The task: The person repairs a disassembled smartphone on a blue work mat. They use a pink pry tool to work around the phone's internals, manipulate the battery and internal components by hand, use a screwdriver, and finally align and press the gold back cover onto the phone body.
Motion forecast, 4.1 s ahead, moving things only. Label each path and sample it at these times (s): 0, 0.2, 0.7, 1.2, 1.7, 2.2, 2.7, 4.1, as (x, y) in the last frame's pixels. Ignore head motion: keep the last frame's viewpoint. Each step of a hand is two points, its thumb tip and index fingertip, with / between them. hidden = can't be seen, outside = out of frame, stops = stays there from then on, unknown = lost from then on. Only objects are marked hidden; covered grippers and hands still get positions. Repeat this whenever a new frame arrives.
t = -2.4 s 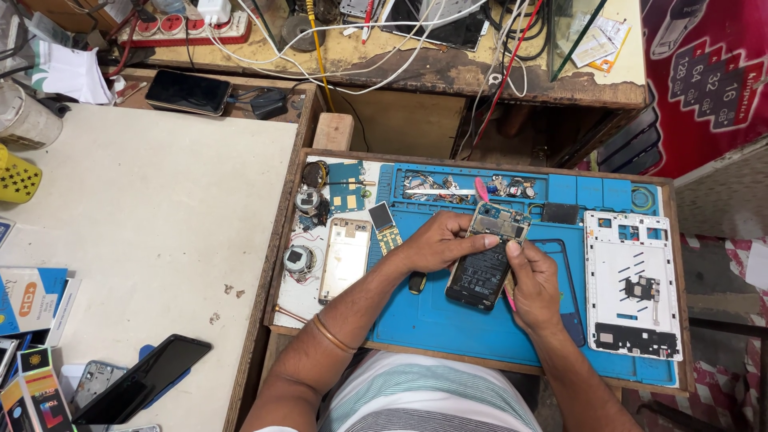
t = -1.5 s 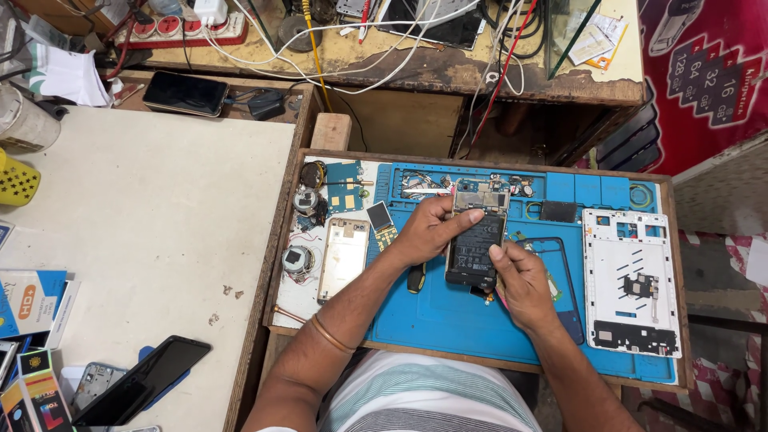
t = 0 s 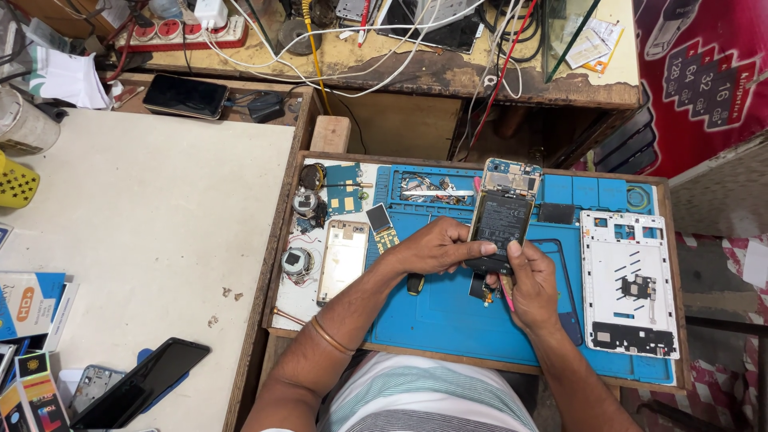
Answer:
opened smartphone with black battery: (503, 216) (502, 215) (503, 212) (482, 221) (475, 220) (473, 219) (474, 216) (485, 245)
pink toothbrush: (499, 258) (499, 258) (497, 257) (487, 268) (488, 276) (486, 276) (488, 276) (494, 252)
left hand: (490, 248)/(468, 266) (489, 246)/(468, 265) (488, 242)/(472, 257) (466, 200)/(459, 219) (457, 195)/(450, 217) (456, 194)/(449, 217) (458, 194)/(450, 216) (484, 236)/(488, 242)
right hand: (515, 245)/(491, 247) (514, 246)/(490, 251) (512, 245)/(488, 251) (497, 253)/(477, 263) (495, 254)/(474, 265) (495, 256)/(474, 266) (495, 255)/(474, 263) (507, 249)/(486, 245)

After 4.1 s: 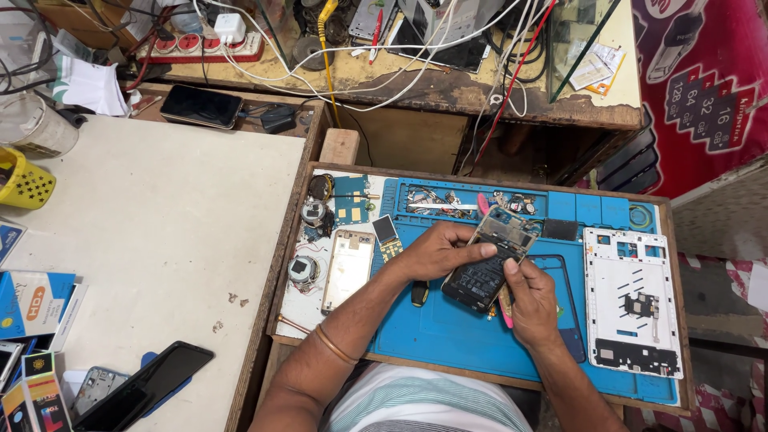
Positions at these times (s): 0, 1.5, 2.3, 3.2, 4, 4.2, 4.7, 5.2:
opened smartphone with black battery: (490, 259) (487, 235) (458, 200) (445, 209) (425, 221) (437, 251) (434, 249) (425, 232)
pink toothbrush: (498, 266) (487, 282) (514, 248) (515, 239) (491, 242) (495, 244) (501, 253) (505, 247)
left hand: (489, 250)/(493, 257) (487, 250)/(494, 241) (462, 207)/(470, 201) (448, 220)/(455, 195) (430, 233)/(442, 201) (440, 260)/(458, 234) (437, 259)/(453, 232) (429, 242)/(444, 208)
right hand: (511, 264)/(490, 260) (490, 270)/(478, 264) (524, 270)/(510, 248) (519, 252)/(518, 234) (500, 253)/(502, 237) (504, 257)/(506, 241) (508, 265)/(509, 248) (511, 261)/(513, 245)

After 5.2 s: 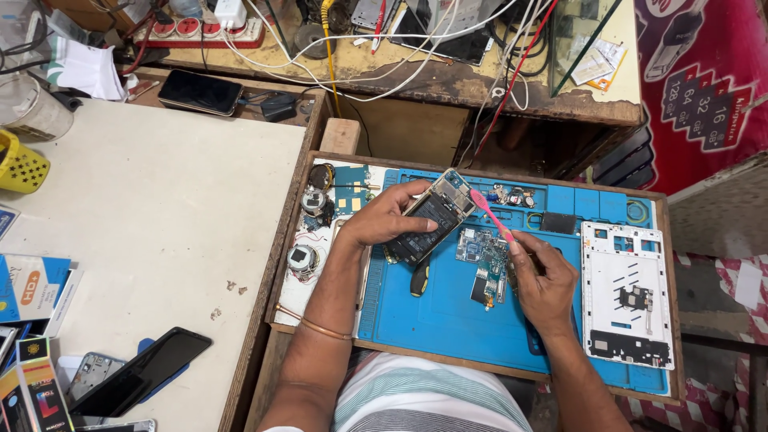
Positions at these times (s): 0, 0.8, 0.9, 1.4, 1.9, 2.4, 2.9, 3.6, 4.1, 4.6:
opened smartphone with black battery: (430, 218) (466, 213) (470, 214) (477, 221) (491, 216) (485, 219) (482, 225) (487, 236) stops
pink toothbrush: (506, 235) (501, 237) (501, 244) hidden hidden hidden hidden hidden (490, 252) (491, 257)
left hand: (433, 229)/(448, 196) (470, 218)/(466, 172) (475, 220)/(472, 177) (483, 228)/(479, 189) (477, 212)/(487, 206) (472, 205)/(473, 234) (471, 207)/(472, 238) (478, 218)/(476, 248) stops
right hand: (512, 248)/(514, 233) (504, 254)/(490, 243) (504, 252)/(488, 247) (493, 256)/(490, 267) (514, 246)/(504, 256) (506, 252)/(498, 263) (501, 258)/(495, 271) (495, 261)/(480, 258) (497, 262)/(480, 263) (501, 258)/(480, 260)

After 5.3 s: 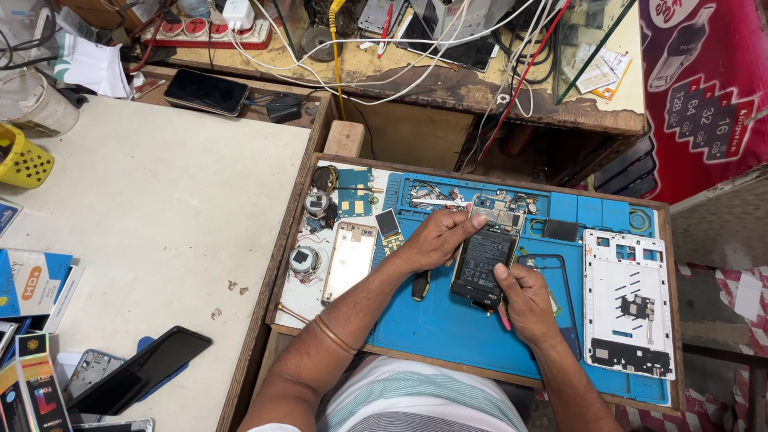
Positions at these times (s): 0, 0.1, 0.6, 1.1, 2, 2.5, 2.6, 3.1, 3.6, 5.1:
opened smartphone with black battery: (487, 252) (487, 253) (502, 248) (509, 245) (510, 239) (507, 235) (507, 236) (510, 234) (518, 231) (493, 240)
pink toothbrush: (492, 271) (492, 272) (502, 265) (507, 259) (503, 259) (501, 261) (501, 260) (504, 260) (510, 259) (494, 271)
left hand: (480, 221)/(472, 250) (481, 223)/(471, 252) (492, 242)/(473, 264) (497, 266)/(466, 279) (494, 257)/(466, 273) (494, 255)/(479, 273) (494, 256)/(478, 274) (493, 276)/(477, 276) (496, 263)/(470, 279) (486, 230)/(470, 255)
right hand: (498, 269)/(479, 273) (498, 270)/(479, 272) (510, 264)/(490, 266) (519, 260)/(497, 259) (512, 264)/(494, 260) (506, 265)/(490, 271) (506, 265)/(491, 272) (513, 261)/(495, 272) (519, 259)/(499, 267) (503, 266)/(483, 278)

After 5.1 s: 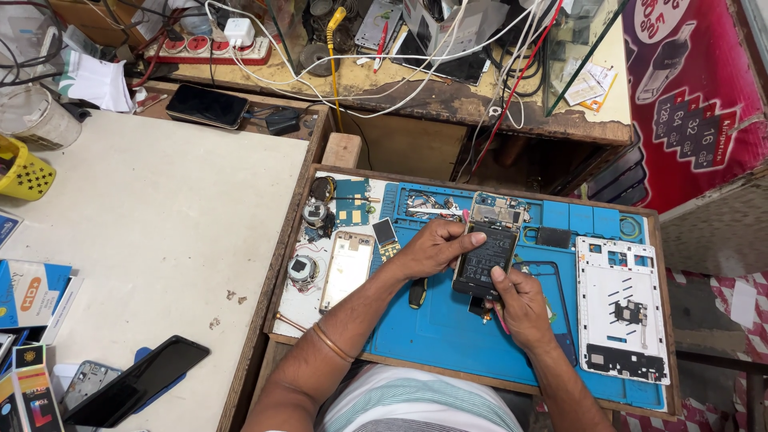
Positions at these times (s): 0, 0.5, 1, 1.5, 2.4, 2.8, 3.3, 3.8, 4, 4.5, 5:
pink toothbrush: (488, 276) (491, 291) (498, 296) (509, 296) (505, 296) (491, 275) (487, 266) (488, 266) (487, 266) (490, 274) (502, 300)
left hand: (479, 236)/(465, 261) (482, 243)/(489, 240) (484, 247)/(490, 242) (486, 246)/(482, 263) (489, 260)/(473, 277) (488, 260)/(486, 272) (487, 260)/(487, 270) (490, 257)/(483, 269) (484, 241)/(470, 261) stops
right hand: (497, 271)/(478, 284) (497, 270)/(478, 282) (501, 266)/(485, 276) (516, 260)/(498, 264) (506, 268)/(490, 266) (491, 274)/(479, 272) (491, 274)/(477, 279) (493, 273)/(479, 280) (492, 273)/(480, 282) (497, 269)/(480, 281) (505, 265)/(487, 277)

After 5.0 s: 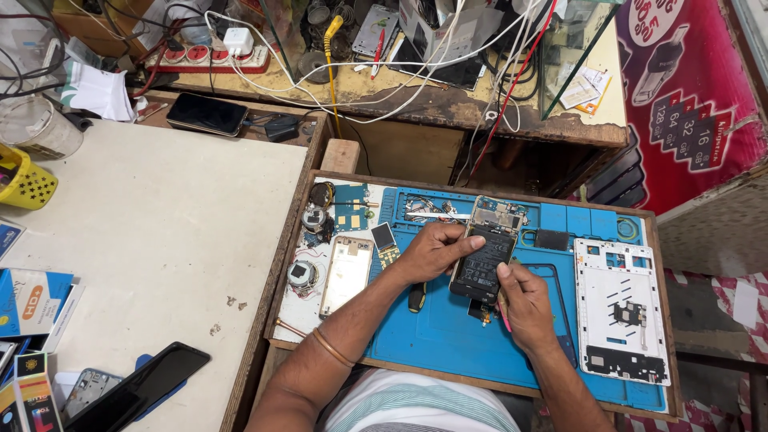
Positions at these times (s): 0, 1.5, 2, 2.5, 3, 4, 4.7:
left hand: (478, 241)/(463, 263) (477, 241)/(461, 264) (472, 232)/(463, 251) (470, 232)/(474, 251) (475, 241)/(470, 269) (475, 242)/(482, 265) (471, 231)/(479, 250)
right hand: (503, 267)/(486, 280) (496, 274)/(480, 276) (493, 274)/(478, 277) (496, 272)/(477, 271) (496, 277)/(477, 272) (494, 278)/(477, 276) (490, 278)/(481, 288)

